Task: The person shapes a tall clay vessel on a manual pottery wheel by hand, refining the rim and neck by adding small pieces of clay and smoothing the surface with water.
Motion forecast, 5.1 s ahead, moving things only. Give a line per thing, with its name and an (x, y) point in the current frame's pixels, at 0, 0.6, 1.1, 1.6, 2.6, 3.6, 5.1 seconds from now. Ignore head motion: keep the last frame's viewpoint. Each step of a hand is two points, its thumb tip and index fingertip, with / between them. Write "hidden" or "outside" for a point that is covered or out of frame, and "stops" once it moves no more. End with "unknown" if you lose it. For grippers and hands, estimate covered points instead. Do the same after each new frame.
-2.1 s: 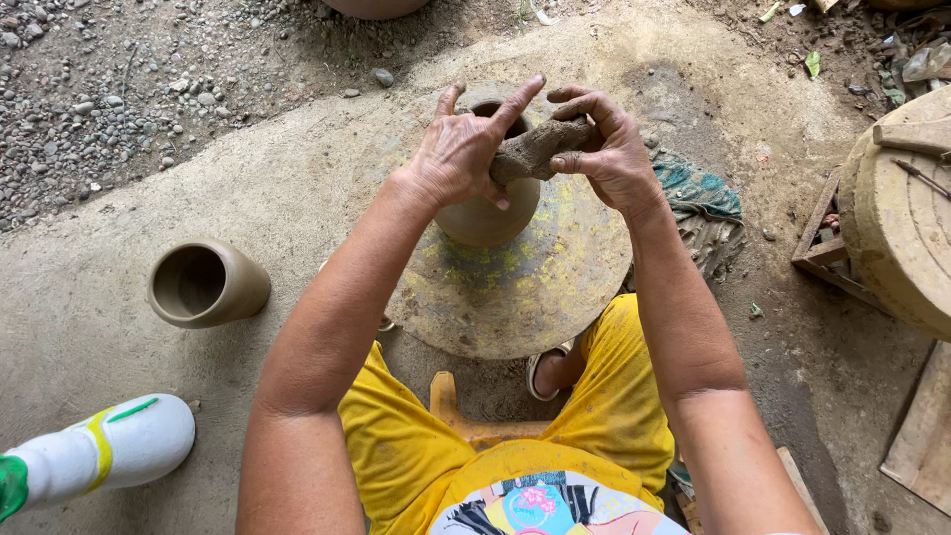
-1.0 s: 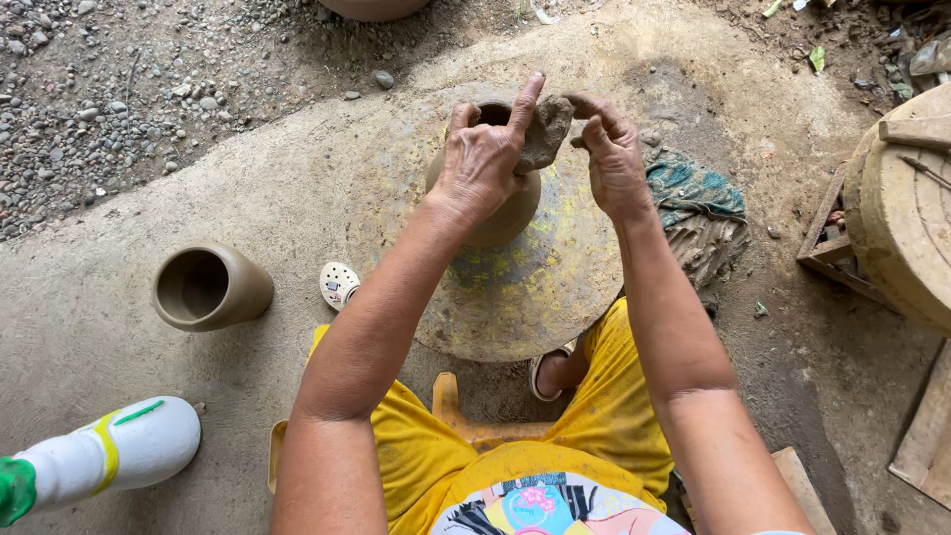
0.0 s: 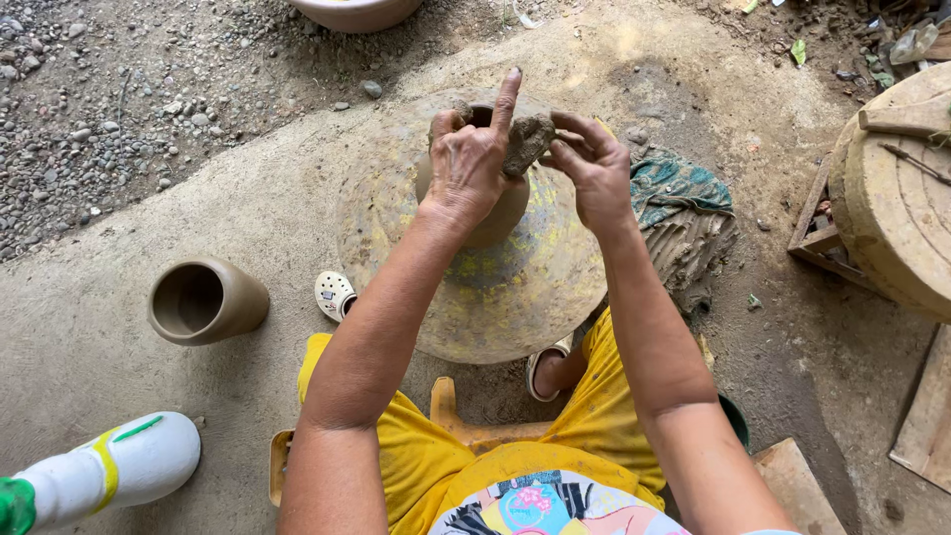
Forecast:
left hand: (509, 170)/(507, 68) (509, 165)/(513, 59) (520, 171)/(511, 62) (506, 168)/(504, 65) (523, 188)/(520, 71) (538, 148)/(537, 64) (497, 336)/(475, 311)
right hand: (555, 147)/(556, 120) (541, 141)/(541, 121) (572, 146)/(568, 129) (528, 241)/(550, 210) (516, 293)/(529, 252) (512, 289)/(537, 248) (528, 173)/(528, 152)

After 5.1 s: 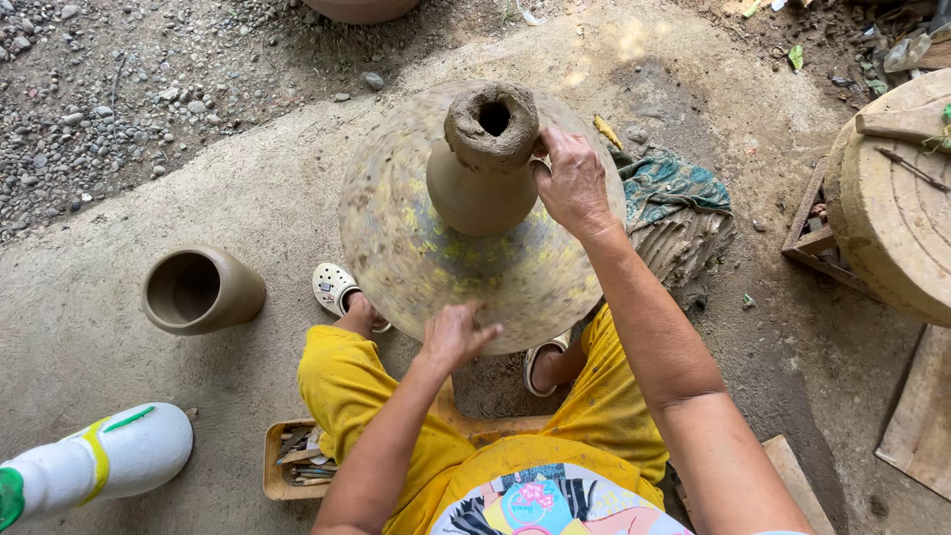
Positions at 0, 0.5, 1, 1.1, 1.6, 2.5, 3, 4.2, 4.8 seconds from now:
tall narrow-necked clay vessel: (484, 171) (485, 170) (481, 168) (483, 173) (498, 179) (500, 170) (495, 168) (505, 178) (506, 177)
left hand: (500, 330)/(478, 305) (470, 226)/(432, 157) (470, 238)/(440, 177) (467, 232)/(413, 159) (495, 235)/(439, 168) (503, 232)/(444, 167) (520, 227)/(448, 183) (527, 194)/(501, 129) (527, 193)/(482, 116)
right hand: (537, 166)/(538, 145) (531, 160)/(529, 132) (528, 167)/(527, 138) (527, 165)/(527, 122) (523, 161)/(522, 107) (537, 177)/(541, 147) (518, 202)/(541, 178) (530, 168)/(551, 126) (518, 178)/(511, 138)

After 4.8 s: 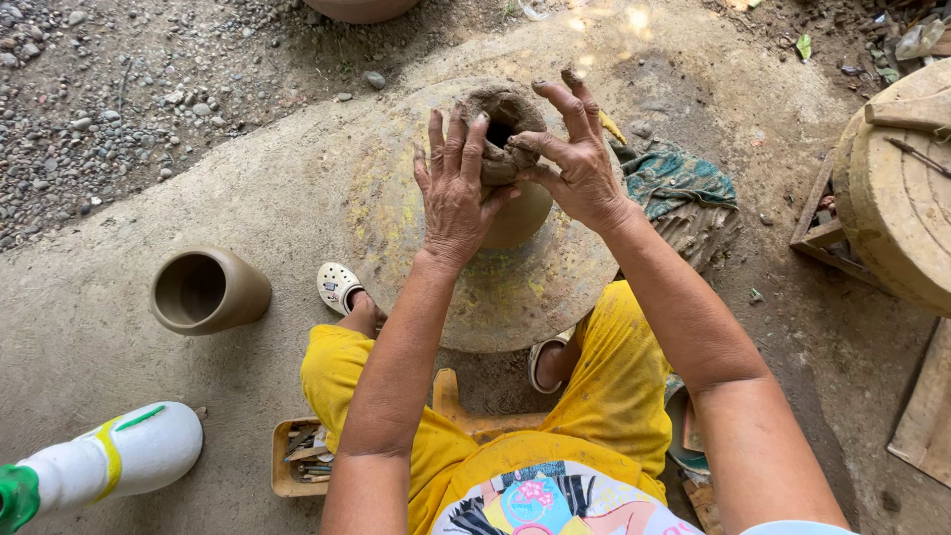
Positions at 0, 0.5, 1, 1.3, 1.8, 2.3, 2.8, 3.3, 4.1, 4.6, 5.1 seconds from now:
round pottery wheel: (487, 226) (487, 226) (479, 197) (482, 206) (482, 206) (482, 206) (491, 222) stops
tall narrow-necked clay vessel: (505, 178) (494, 162) (494, 162) (494, 162) (494, 162) (493, 174) (502, 180) stops
small piece of clay: hidden hidden hidden hidden (683, 213) (527, 132) (535, 148) hidden hidden hidden hidden
left hand: (526, 194)/(479, 118) (508, 215)/(478, 156) (495, 315)/(465, 282) (496, 315)/(467, 284) (502, 310)/(475, 280) (495, 305)/(470, 276) (493, 307)/(469, 275) (484, 297)/(452, 266) (472, 293)/(448, 266) (455, 269)/(433, 249) (504, 202)/(465, 154)
right hand: (518, 179)/(509, 138) (718, 187)/(728, 166) (623, 251)/(639, 226) (628, 250)/(629, 239) (656, 225)/(672, 217) (544, 139)/(530, 114) (535, 188)/(545, 126) (537, 182)/(526, 154) (538, 128)/(559, 94) (525, 181)/(541, 125) (507, 181)/(503, 154)

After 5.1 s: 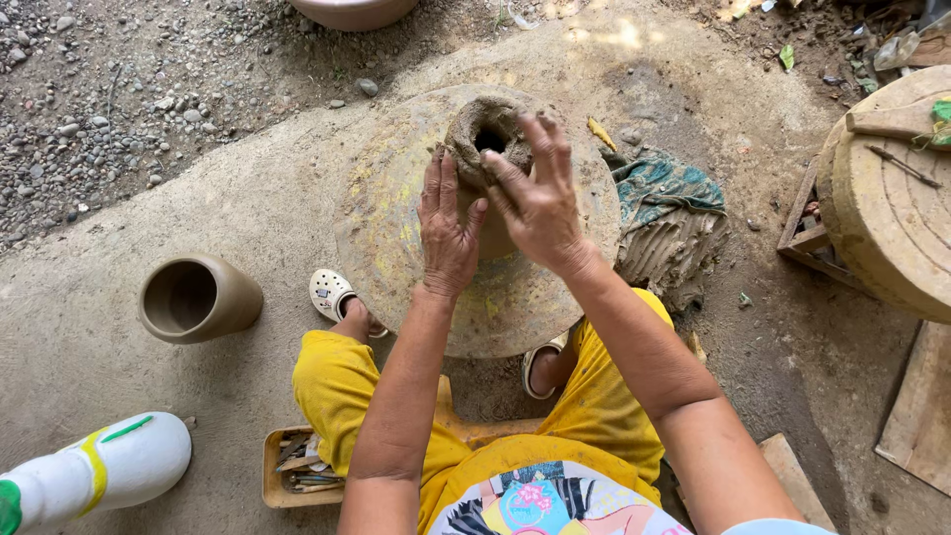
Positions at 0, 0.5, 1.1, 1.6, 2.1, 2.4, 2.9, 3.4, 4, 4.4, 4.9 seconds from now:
left hand: (487, 202)/(447, 155) (547, 203)/(451, 155) (538, 173)/(452, 141) (528, 186)/(418, 103) (459, 210)/(403, 151) (435, 183)/(404, 140) (489, 190)/(422, 135) (481, 122)/(481, 45) (468, 112)/(497, 75) (465, 119)/(496, 63) (461, 115)/(476, 76)
right hand: (489, 182)/(484, 154) (485, 103)/(478, 95) (525, 119)/(525, 133) (524, 87)/(517, 74) (464, 172)/(467, 164) (519, 220)/(495, 205) (545, 193)/(536, 161) (566, 278)/(563, 241) (553, 298)/(543, 266) (521, 321)/(523, 307) (484, 350)/(475, 333)

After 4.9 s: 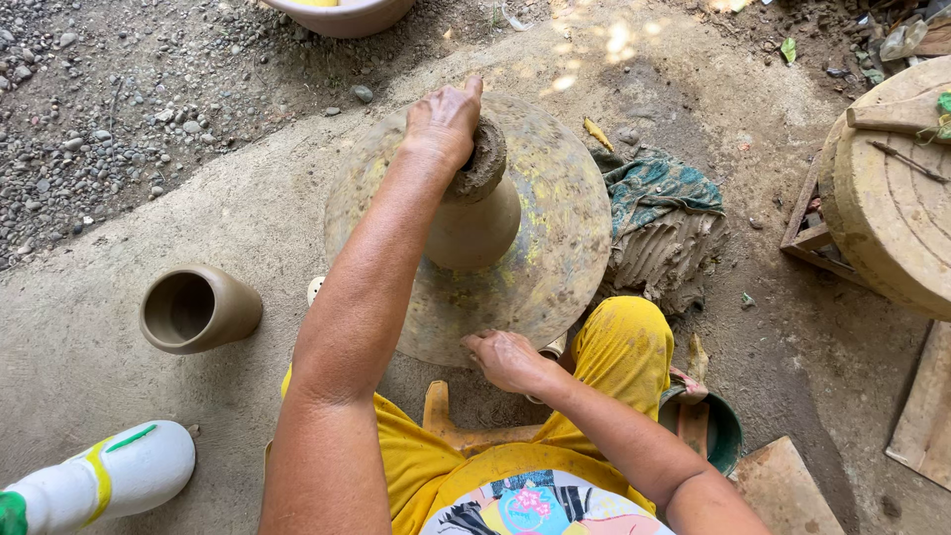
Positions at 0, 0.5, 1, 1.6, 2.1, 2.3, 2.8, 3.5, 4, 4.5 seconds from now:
left hand: (450, 121)/(464, 83) (444, 124)/(461, 70) (444, 118)/(460, 60) (441, 122)/(442, 58) (445, 116)/(451, 46) (451, 119)/(461, 70) (446, 115)/(456, 45) (456, 122)/(462, 44) (450, 118)/(454, 46) (460, 129)/(468, 61)
right hand: (476, 356)/(467, 339) (526, 321)/(521, 323) (542, 309)/(519, 281) (532, 325)/(523, 316) (524, 314)/(529, 309) (524, 308)/(527, 297) (515, 315)/(516, 305) (524, 311)/(520, 297) (528, 315)/(526, 306) (533, 304)/(536, 293)

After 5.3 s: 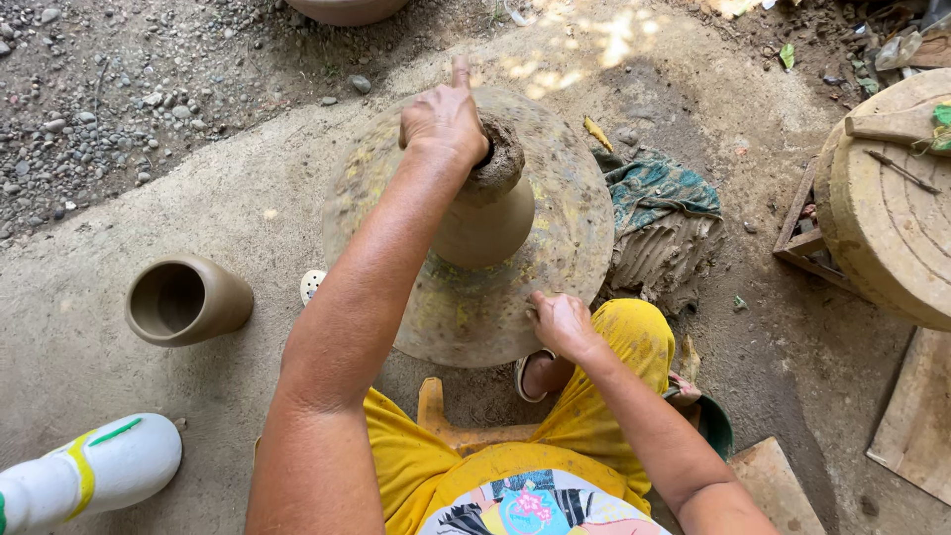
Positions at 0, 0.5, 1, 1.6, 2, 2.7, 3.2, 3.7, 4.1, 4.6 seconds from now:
round pottery wheel: (468, 233) (467, 232) (470, 235) (470, 233) (468, 236) (470, 236) (475, 232) (445, 211) stops
tall narrow-necked clay vessel: (484, 196) (480, 196) (479, 199) (473, 192) (471, 191) (472, 184) (470, 180) (449, 175) stops
left hand: (457, 135)/(451, 54) (455, 133)/(462, 62) (454, 137)/(451, 62) (449, 134)/(433, 54) (442, 134)/(441, 60) (437, 134)/(438, 60) (457, 116)/(461, 83) (255, 290)/(275, 254) (216, 468)/(210, 461) (280, 429)/(279, 403)
right hand: (531, 310)/(535, 304) (526, 310)/(529, 289) (514, 333)/(518, 314) (535, 302)/(542, 285) (539, 290)/(545, 268) (522, 320)/(525, 287) (539, 337)/(525, 302) (645, 311)/(651, 290) (648, 377)/(632, 374) (623, 392)/(608, 386)

